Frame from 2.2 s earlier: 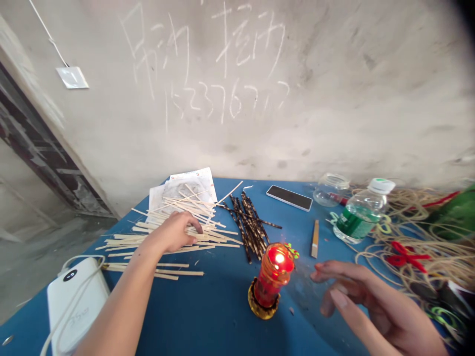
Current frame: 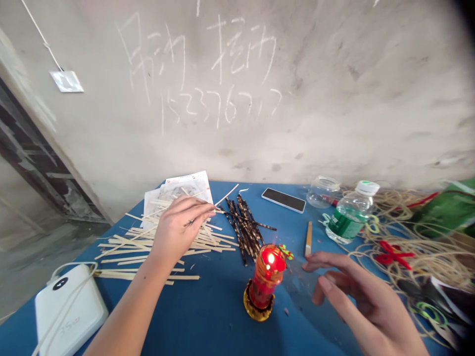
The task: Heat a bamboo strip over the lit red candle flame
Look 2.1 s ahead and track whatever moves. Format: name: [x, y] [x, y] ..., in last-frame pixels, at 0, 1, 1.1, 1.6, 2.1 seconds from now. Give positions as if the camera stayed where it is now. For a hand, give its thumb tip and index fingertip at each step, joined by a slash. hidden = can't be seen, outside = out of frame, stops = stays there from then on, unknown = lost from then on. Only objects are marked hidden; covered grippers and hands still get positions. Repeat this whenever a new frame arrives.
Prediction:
pale bamboo strip: [199, 217] [248, 249] [250, 252] [253, 259] [263, 250]
left hand: [212, 210]/[218, 211] [248, 247]/[254, 251] [248, 251]/[255, 255] [255, 265]/[251, 273] [231, 239]/[228, 245]
right hand: [321, 277]/[310, 261] [293, 272]/[278, 248] [290, 274]/[273, 252] [273, 271]/[271, 277] [306, 246]/[294, 246]

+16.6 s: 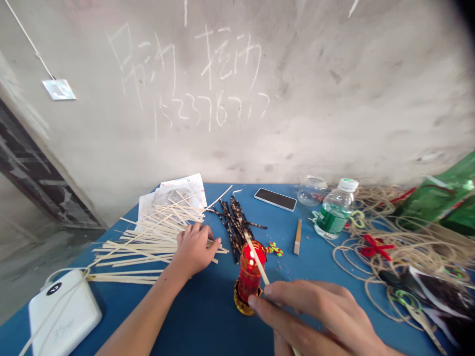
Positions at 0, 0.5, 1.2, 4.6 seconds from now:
right hand: [258, 320]/[248, 301] [283, 304]/[263, 302] [280, 307]/[261, 304] unknown

